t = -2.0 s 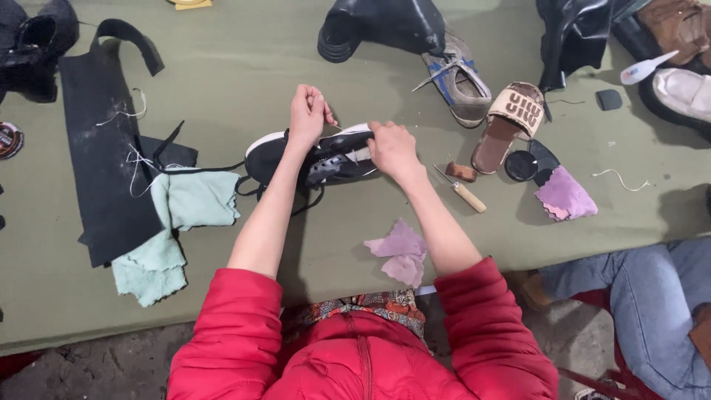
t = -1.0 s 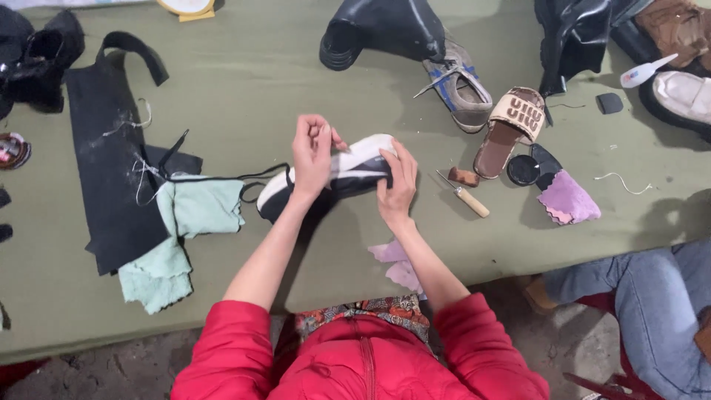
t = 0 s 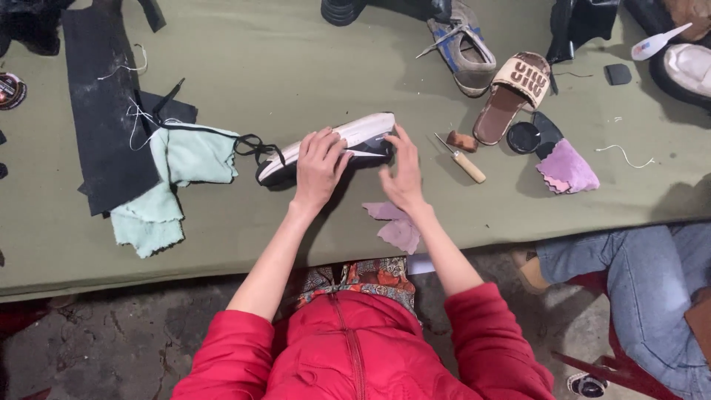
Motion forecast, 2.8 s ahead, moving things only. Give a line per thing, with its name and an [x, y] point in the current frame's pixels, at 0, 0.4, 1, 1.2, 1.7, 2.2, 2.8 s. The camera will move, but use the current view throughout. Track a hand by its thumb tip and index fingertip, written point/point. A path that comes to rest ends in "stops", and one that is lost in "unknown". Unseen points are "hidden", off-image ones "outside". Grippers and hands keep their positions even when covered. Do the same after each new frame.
black sneaker with white sole: [329, 148] [329, 146] [325, 137] [325, 136] [316, 121] [317, 119] [328, 141]
awl with wooden handle: [467, 166] [460, 161] [430, 162] stops
bright purple folded cloth: [568, 169] [568, 169] [568, 169] [568, 169] [581, 175] [637, 140] [565, 149]
left hand: [352, 153]/[344, 143] [349, 139]/[342, 136] [339, 119]/[334, 121] [339, 118]/[334, 119] [331, 96]/[324, 97] [327, 94]/[324, 100] [343, 127]/[339, 129]
right hand: [386, 169]/[386, 139] [448, 169]/[460, 151] [501, 150]/[499, 146] [492, 129]/[486, 124] [548, 139]/[538, 140] [632, 155]/[643, 147] [415, 166]/[436, 164]

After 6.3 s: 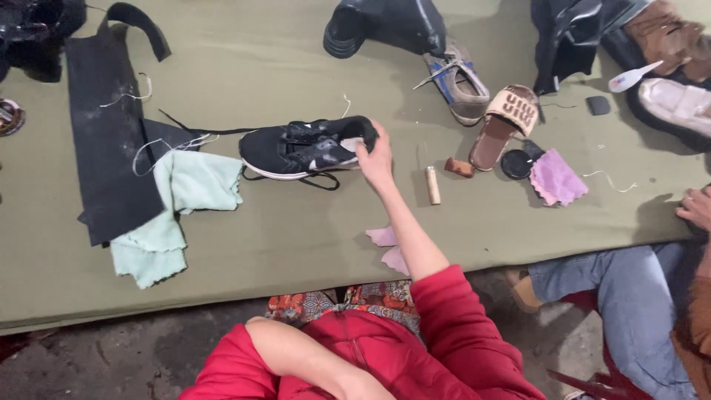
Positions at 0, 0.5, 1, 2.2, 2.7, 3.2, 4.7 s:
black sneaker with white sole: [309, 149] [317, 181] [322, 182] [329, 178] [327, 173] [324, 170] [328, 183]
right hand: [359, 144]/[372, 120] [369, 191]/[380, 178] [380, 199]/[387, 176] [618, 202]/[610, 197] [658, 243]/[665, 230] [681, 230]/[662, 226] [366, 189]/[347, 190]

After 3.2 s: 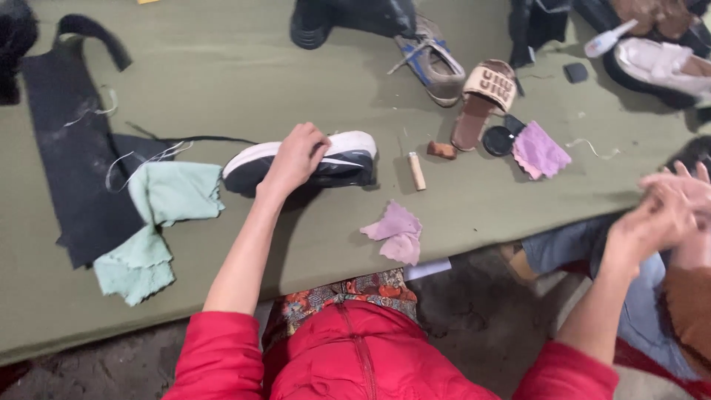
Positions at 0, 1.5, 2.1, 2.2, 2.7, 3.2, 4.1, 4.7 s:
small pink thread snips: hidden [345, 179] [342, 171] stops
right hand: [662, 186]/[643, 184] [347, 178]/[328, 180] [347, 173]/[341, 173] stops

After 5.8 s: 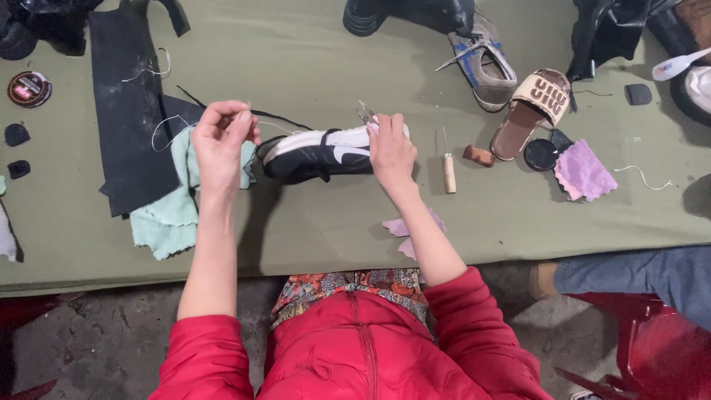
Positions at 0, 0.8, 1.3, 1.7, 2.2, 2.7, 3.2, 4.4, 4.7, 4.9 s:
black sneaker with white sole: [333, 153] [331, 155] [339, 165] [338, 165] [335, 164] [335, 167] [332, 168] [326, 123] [327, 130] [329, 133]
small pink thread snips: [370, 119] [371, 119] [375, 135] [374, 137] [372, 134] [377, 137] [377, 136] [415, 94] [407, 135] [409, 149]
tangled white thread: [173, 126] [207, 122] [175, 80] [121, 269] [198, 239] [198, 239] [199, 240] hidden hidden hidden
left hand: [247, 114]/[247, 108] [203, 130]/[196, 120] [164, 91]/[165, 95] [94, 278]/[97, 281] [137, 319]/[106, 297] [211, 243]/[186, 227] [189, 237]/[190, 232] [305, 152]/[303, 102] [305, 162]/[302, 108] [305, 161]/[304, 115]
right hand: [372, 131]/[377, 121] [372, 130]/[379, 124] [374, 145]/[383, 135] [375, 147]/[383, 136] [373, 146]/[381, 135] [376, 147]/[384, 135] [376, 145]/[383, 135] [415, 101]/[411, 91] [403, 143]/[400, 137] [405, 156]/[404, 149]

